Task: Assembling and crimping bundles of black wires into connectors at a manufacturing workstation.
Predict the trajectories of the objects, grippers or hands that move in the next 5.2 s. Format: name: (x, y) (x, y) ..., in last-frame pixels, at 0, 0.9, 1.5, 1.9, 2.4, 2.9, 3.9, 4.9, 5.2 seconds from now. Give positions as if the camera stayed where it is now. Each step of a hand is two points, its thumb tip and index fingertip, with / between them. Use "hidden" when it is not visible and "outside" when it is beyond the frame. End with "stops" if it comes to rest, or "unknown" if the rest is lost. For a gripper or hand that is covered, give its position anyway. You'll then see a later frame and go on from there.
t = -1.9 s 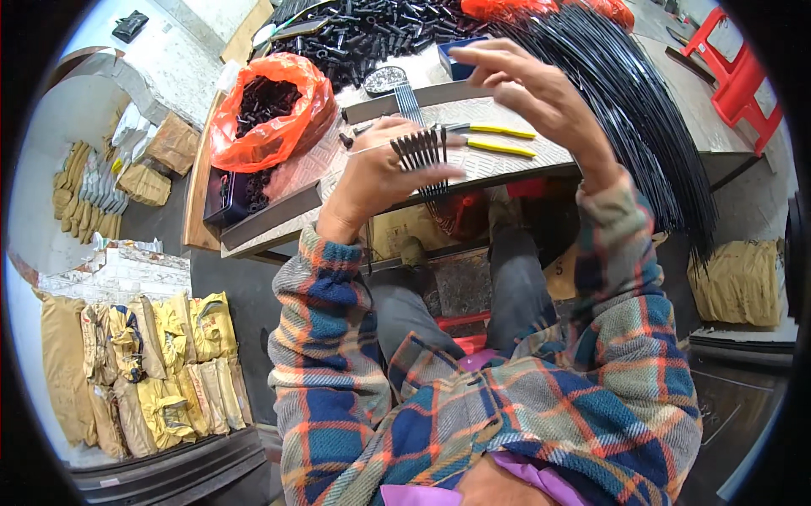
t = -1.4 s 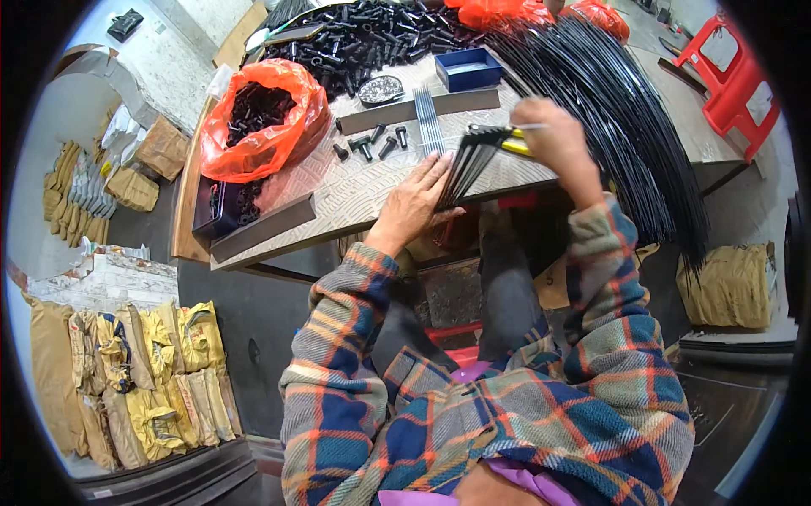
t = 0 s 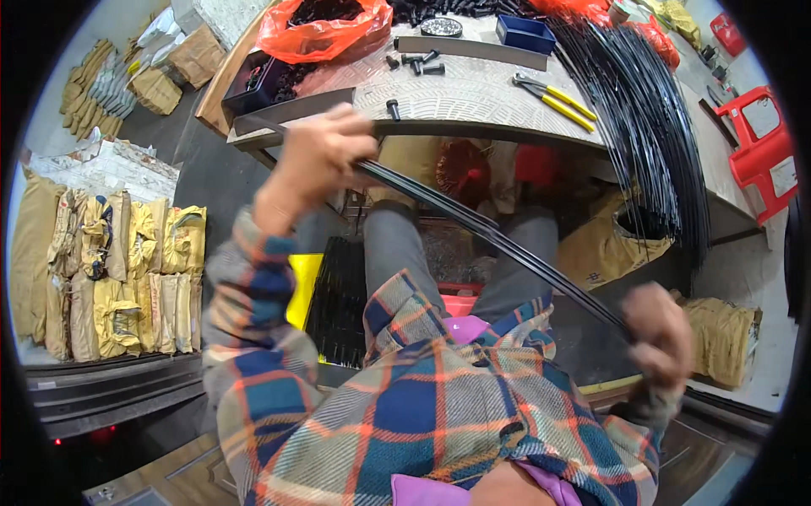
bundle of black umbrella ribs threaded on wire: (482, 228) (464, 214) (452, 219) (450, 238) (444, 247) (457, 263) (441, 239) (447, 246) (453, 264)
short black plastic notched connector: (393, 109) (393, 109) (393, 109) (393, 109) (393, 109) (393, 109) hidden (466, 73) (486, 85)
left hand: (377, 185)/(362, 160) (460, 245)/(458, 223) (468, 209)/(481, 216) (466, 203)/(477, 206) (459, 198)/(469, 200) (414, 197)/(465, 202) (436, 180)/(450, 185) (442, 182)/(456, 188) (450, 182)/(464, 187)
right hand: (637, 353)/(640, 313) (453, 273)/(445, 268) (453, 299)/(461, 286) (453, 297)/(446, 283) (454, 298)/(448, 284) (581, 117)/(471, 172) (475, 6)/(470, 2) (473, 69)/(483, 60) (490, 93)/(490, 78)

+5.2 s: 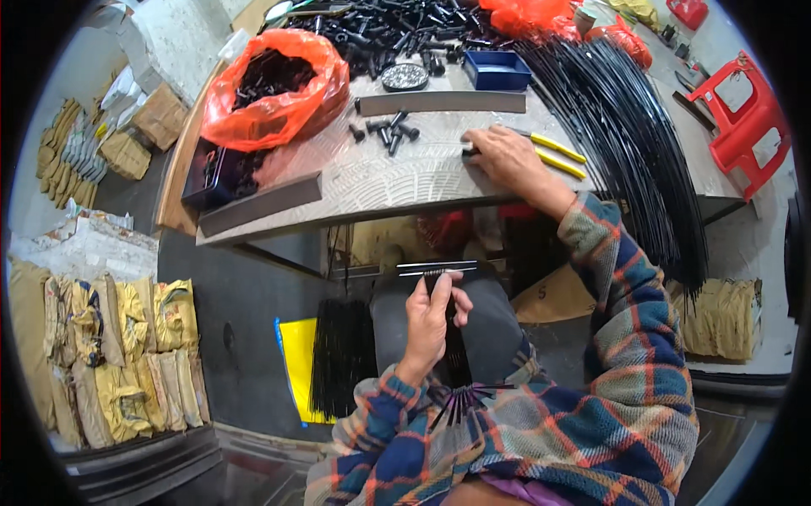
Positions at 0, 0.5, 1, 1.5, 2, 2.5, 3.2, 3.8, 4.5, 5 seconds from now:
bundle of black umbrella ribs threaded on wire: (457, 361) (464, 370) (472, 375) (480, 379) (485, 387) (486, 384) (487, 378) (484, 378) (477, 379) (479, 386)
short black plastic notched connector: (468, 152) (429, 126) (465, 160) (477, 247) (473, 284) (470, 284) (470, 297) (466, 300) (439, 286) (425, 289)
long black plastic runner sleeve: (458, 125) (437, 119) (482, 157) (508, 228) (503, 257) (497, 261) (489, 258) (484, 259) (511, 277) (484, 306)
left hand: (444, 278)/(458, 277) (428, 283)/(452, 284) (440, 287)/(459, 289) (460, 309)/(462, 300) (482, 334)/(469, 303) (485, 335)/(459, 301) (478, 324)/(460, 304) (472, 320)/(454, 297) (454, 311)/(439, 290) (436, 307)/(421, 291)
right hand: (473, 159)/(470, 142) (440, 132)/(438, 118) (471, 168)/(471, 155) (484, 243)/(467, 230) (477, 270)/(465, 264) (471, 269)/(463, 265) (460, 289)/(464, 277) (455, 293)/(461, 277) (526, 266)/(471, 262) (453, 316)/(448, 308)

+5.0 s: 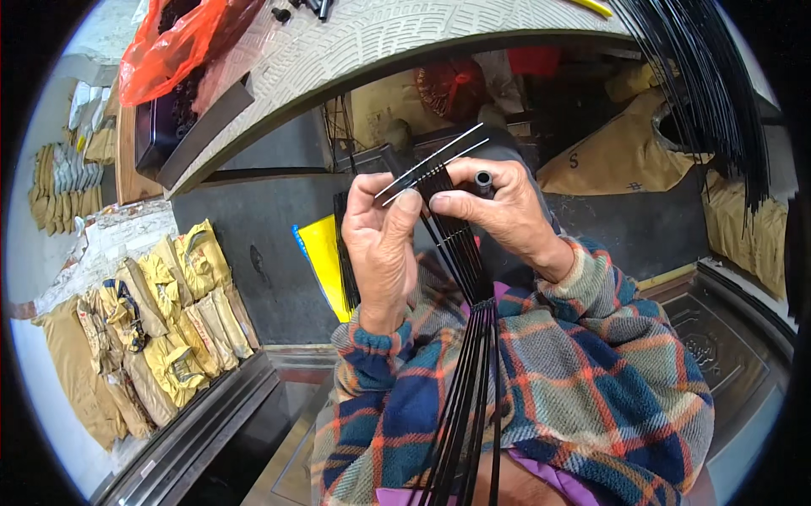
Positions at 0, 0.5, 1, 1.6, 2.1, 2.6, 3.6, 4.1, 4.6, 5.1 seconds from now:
bundle of black umbrella ribs threaded on wire: (482, 304) (488, 298) (488, 300) (485, 302) (473, 326) (470, 329) (469, 325) (463, 321) (477, 313) (487, 315)
short black plastic notched connector: (395, 171) (385, 178) (376, 187) (397, 177) (432, 163) (436, 170) (425, 173) (415, 179) (388, 187) (363, 206)
long black plastic runner sleeve: (483, 185) (461, 201) (461, 207) (471, 203) (438, 111) (419, 120) (406, 124) (393, 135) (361, 149) (330, 170)
left hand: (408, 194)/(387, 174) (394, 206)/(383, 181) (378, 216)/(377, 194) (408, 214)/(402, 177) (431, 198)/(424, 170) (435, 204)/(433, 174) (431, 198)/(420, 162) (422, 204)/(412, 167) (383, 210)/(395, 175) (353, 222)/(363, 188)
right hand: (437, 204)/(431, 193) (423, 215)/(418, 185) (418, 234)/(418, 211) (434, 226)/(431, 206) (413, 97)/(383, 83) (422, 139)/(377, 94) (400, 154)/(373, 106) (398, 168)/(362, 100) (414, 203)/(439, 154) (405, 222)/(397, 215)

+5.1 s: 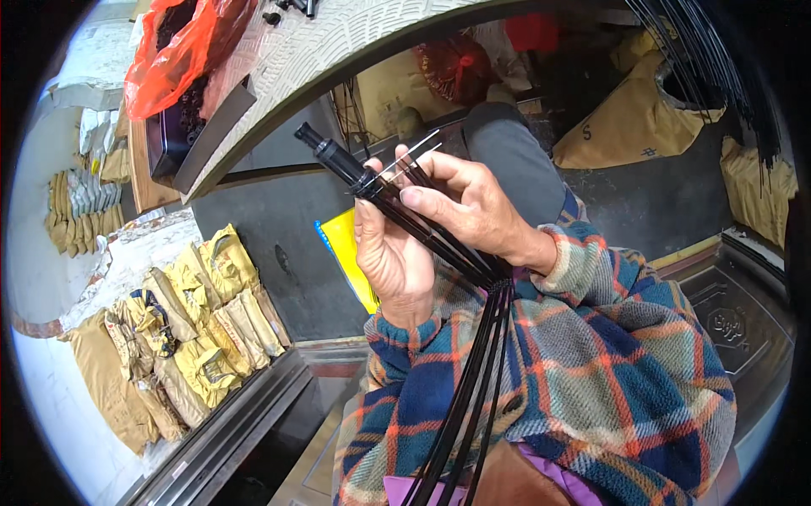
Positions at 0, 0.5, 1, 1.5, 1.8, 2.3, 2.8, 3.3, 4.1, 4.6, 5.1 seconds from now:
bundle of black umbrella ribs threaded on wire: (499, 285) (498, 287) (499, 285) (412, 231) (360, 239) (359, 255) (363, 252) (363, 254) (356, 254) (359, 251) (353, 258)
short black plastic notched connector: (366, 185) (366, 188) (372, 190) (352, 169) (323, 199) (302, 220) (304, 217) (313, 229) (323, 235) (330, 232) (326, 241)
long black plastic runner sleeve: (331, 153) (332, 155) (338, 155) (310, 129) (278, 191) (259, 214) (261, 210) (267, 224) (277, 231) (283, 226) (282, 245)
left hand: (357, 200)/(366, 167) (361, 207)/(374, 161) (361, 206)/(381, 161) (377, 198)/(311, 157) (329, 220)/(291, 190) (301, 237)/(285, 216) (298, 234)/(291, 209) (304, 243)/(303, 222) (311, 252)/(310, 219) (316, 251)/(315, 214) (309, 271)/(323, 212)
right hand: (406, 195)/(400, 190) (403, 207)/(398, 186) (407, 199)/(391, 201) (382, 203)/(388, 180) (358, 218)/(365, 190) (339, 228)/(338, 210) (337, 233)/(341, 211) (347, 232)/(345, 221) (359, 249)/(355, 227) (359, 239)/(357, 221) (356, 247)/(366, 229)

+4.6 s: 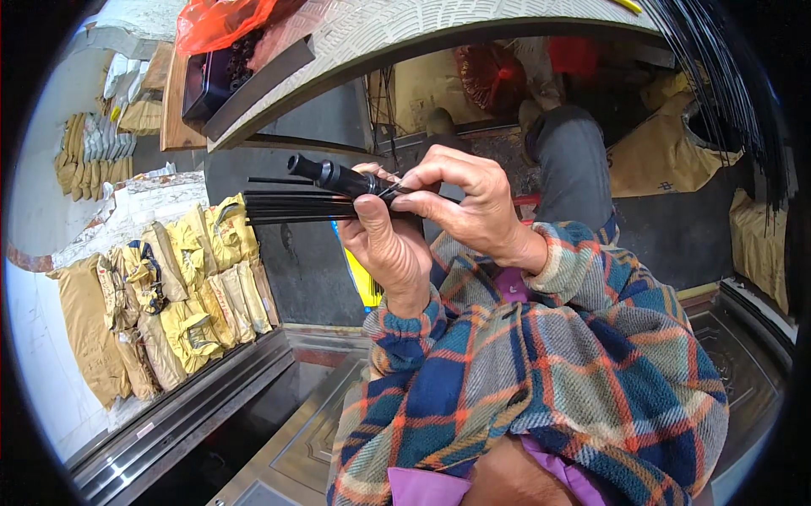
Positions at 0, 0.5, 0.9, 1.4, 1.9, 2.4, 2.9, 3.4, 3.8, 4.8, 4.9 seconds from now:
bundle of black umbrella ribs threaded on wire: (399, 215) (393, 220) (388, 227) (367, 228) (419, 148) (412, 211) (438, 199) (452, 216) (462, 289) (436, 272) (437, 269)
short black plastic notched connector: (375, 190) (371, 196) (377, 210) (391, 201) (452, 144) (443, 209) (463, 203) (462, 220) (479, 263) (469, 244) (470, 239)
long black plastic runner sleeve: (328, 175) (325, 193) (327, 210) (354, 200) (433, 123) (429, 195) (461, 190) (473, 208) (492, 276) (462, 247) (462, 242)
yellow-handled pliers: (626, 5) (626, 5) (626, 5) (626, 5) outside (533, 151) (555, 156) (555, 181) (580, 267) (550, 224) (548, 213)
left hand: (361, 203)/(361, 172) (352, 220)/(369, 172) (355, 240)/(382, 190) (429, 187)/(400, 173) (475, 144)/(464, 137) (470, 194)/(451, 189) (481, 203)/(459, 192) (483, 216)/(461, 189) (514, 310)/(534, 236) (518, 284)/(508, 207) (520, 278)/(504, 202)
right hand: (400, 205)/(403, 186) (397, 211)/(410, 195) (398, 223)/(406, 185) (415, 196)/(405, 166) outside (572, 134)/(543, 103) (570, 106)/(538, 101) (587, 164)/(569, 151) (633, 318)/(584, 257) (598, 249)/(573, 204) (597, 225)/(573, 192)

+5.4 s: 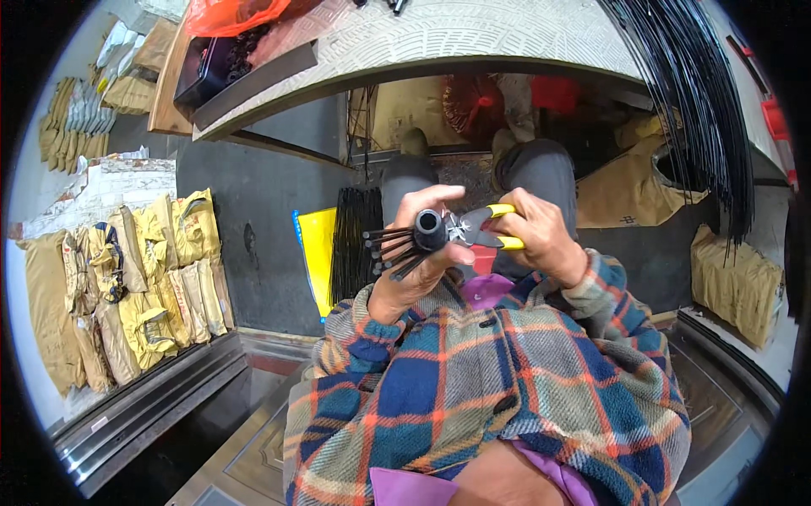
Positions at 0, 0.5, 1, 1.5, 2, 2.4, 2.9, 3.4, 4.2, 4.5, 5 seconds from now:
bundle of black umbrella ribs threaded on wire: (403, 247) (369, 262) (369, 257) (384, 243) (366, 236) (357, 252) (354, 249) (365, 230) (333, 219) (332, 230) (331, 208)
short black plastic notched connector: (433, 235) (397, 239) (405, 235) (388, 229) (394, 225) (395, 234) (395, 230) (400, 209) (360, 194) (361, 206) (363, 190)
long black plastic runner sleeve: (428, 228) (360, 242) (374, 234) (347, 229) (352, 220) (354, 235) (356, 228) (374, 192) (334, 173) (331, 186) (325, 170)
yellow-handled pliers: (488, 226) (450, 173) (453, 176) (517, 179) (492, 210) (494, 220) (492, 203) (478, 200) (434, 208) (436, 194) (426, 193)
left hand: (475, 267)/(442, 188) (439, 233)/(385, 168) (438, 228)/(396, 173) (430, 220)/(373, 146) (444, 240)/(380, 147) (428, 271)/(421, 195) (427, 263)/(418, 196) (363, 230)/(419, 179) (324, 212)/(392, 181) (327, 224)/(390, 193) (321, 202)/(384, 169)
right hand: (496, 239)/(497, 229) (432, 257)/(425, 197) (440, 226)/(452, 209) (497, 164)/(466, 141) (509, 229)/(492, 209) (526, 263)/(500, 206) (523, 217)/(508, 195) (528, 219)/(513, 198) (482, 243)/(474, 216) (499, 216)/(482, 183) (459, 227)/(453, 203)

